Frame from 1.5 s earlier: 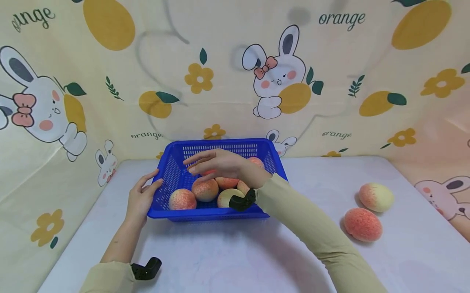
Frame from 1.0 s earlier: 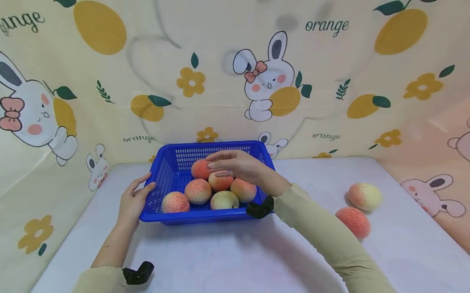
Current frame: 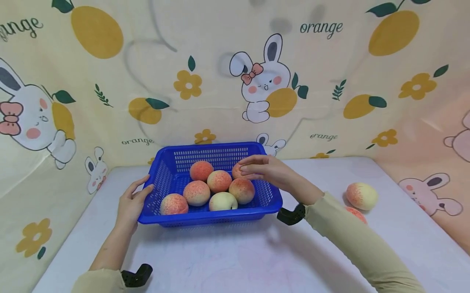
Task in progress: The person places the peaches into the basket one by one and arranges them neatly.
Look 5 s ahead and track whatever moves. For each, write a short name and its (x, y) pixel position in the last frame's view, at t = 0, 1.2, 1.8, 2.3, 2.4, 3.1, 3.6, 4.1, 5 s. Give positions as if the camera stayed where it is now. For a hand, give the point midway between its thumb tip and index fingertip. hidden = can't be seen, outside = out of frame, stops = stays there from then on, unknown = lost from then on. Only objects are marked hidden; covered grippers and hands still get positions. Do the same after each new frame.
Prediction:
red-pink peach: (355, 216) (355, 216) (355, 216) (355, 216) (355, 216) (355, 216) (347, 222) (343, 220) (314, 194)
right hand: (245, 167) (284, 176) (302, 181) (320, 185) (324, 186) (343, 197) (344, 208) (344, 207) (320, 185)

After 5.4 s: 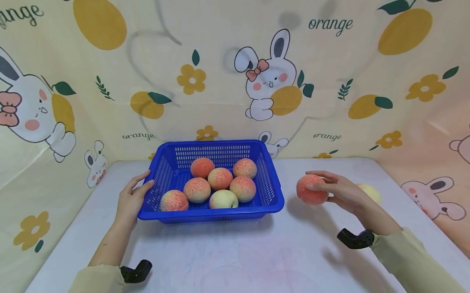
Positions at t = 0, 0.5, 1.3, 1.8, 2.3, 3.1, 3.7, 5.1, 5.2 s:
red-pink peach: (312, 190) (301, 180) (284, 166) (268, 161) (251, 157) (222, 151) (205, 152) (174, 178) (175, 179)
right hand: (312, 178) (301, 168) (283, 155) (268, 150) (251, 147) (221, 141) (204, 142) (175, 170) (176, 172)

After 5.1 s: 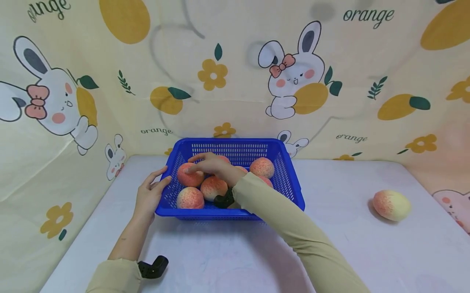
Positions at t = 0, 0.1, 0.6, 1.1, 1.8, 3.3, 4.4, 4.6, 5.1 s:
right hand: (192, 167) (193, 170) (200, 170) (219, 163) (250, 159) (295, 160) (353, 163) (363, 163) (385, 167)

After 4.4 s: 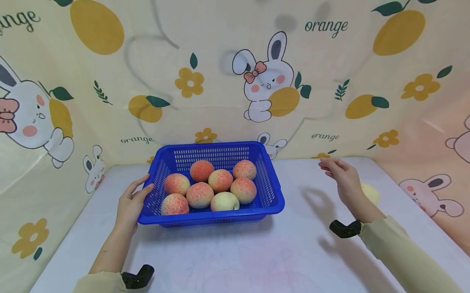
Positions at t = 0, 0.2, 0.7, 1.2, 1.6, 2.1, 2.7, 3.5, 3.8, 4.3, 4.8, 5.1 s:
pale yellow peach with pink tip: (369, 195) (369, 195) (369, 195) (369, 195) (369, 195) (362, 197) (355, 194) (329, 191) (318, 188) (305, 179) (297, 158) (296, 148)
right hand: (325, 159) (334, 159) (353, 162) (362, 166) (367, 170) (367, 178) (359, 182) (334, 180) (324, 178) (311, 168) (303, 147) (302, 136)

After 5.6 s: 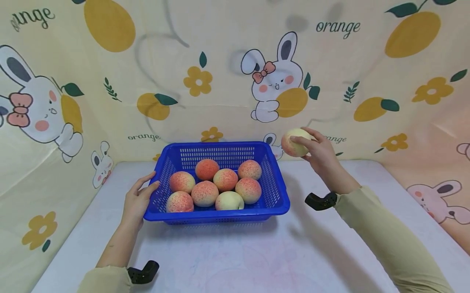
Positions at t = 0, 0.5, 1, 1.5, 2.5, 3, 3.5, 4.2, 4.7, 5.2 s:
pale yellow peach with pink tip: (296, 142) (281, 142) (266, 142) (253, 144) (220, 153) (205, 155) (193, 156) (182, 158) stops
right hand: (302, 131) (285, 132) (271, 132) (256, 136) (221, 144) (205, 147) (194, 147) (184, 150) (186, 148) (195, 152)

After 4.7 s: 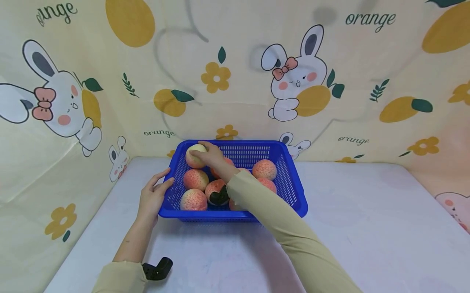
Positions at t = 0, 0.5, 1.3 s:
right hand: (200, 146) (209, 149) unknown

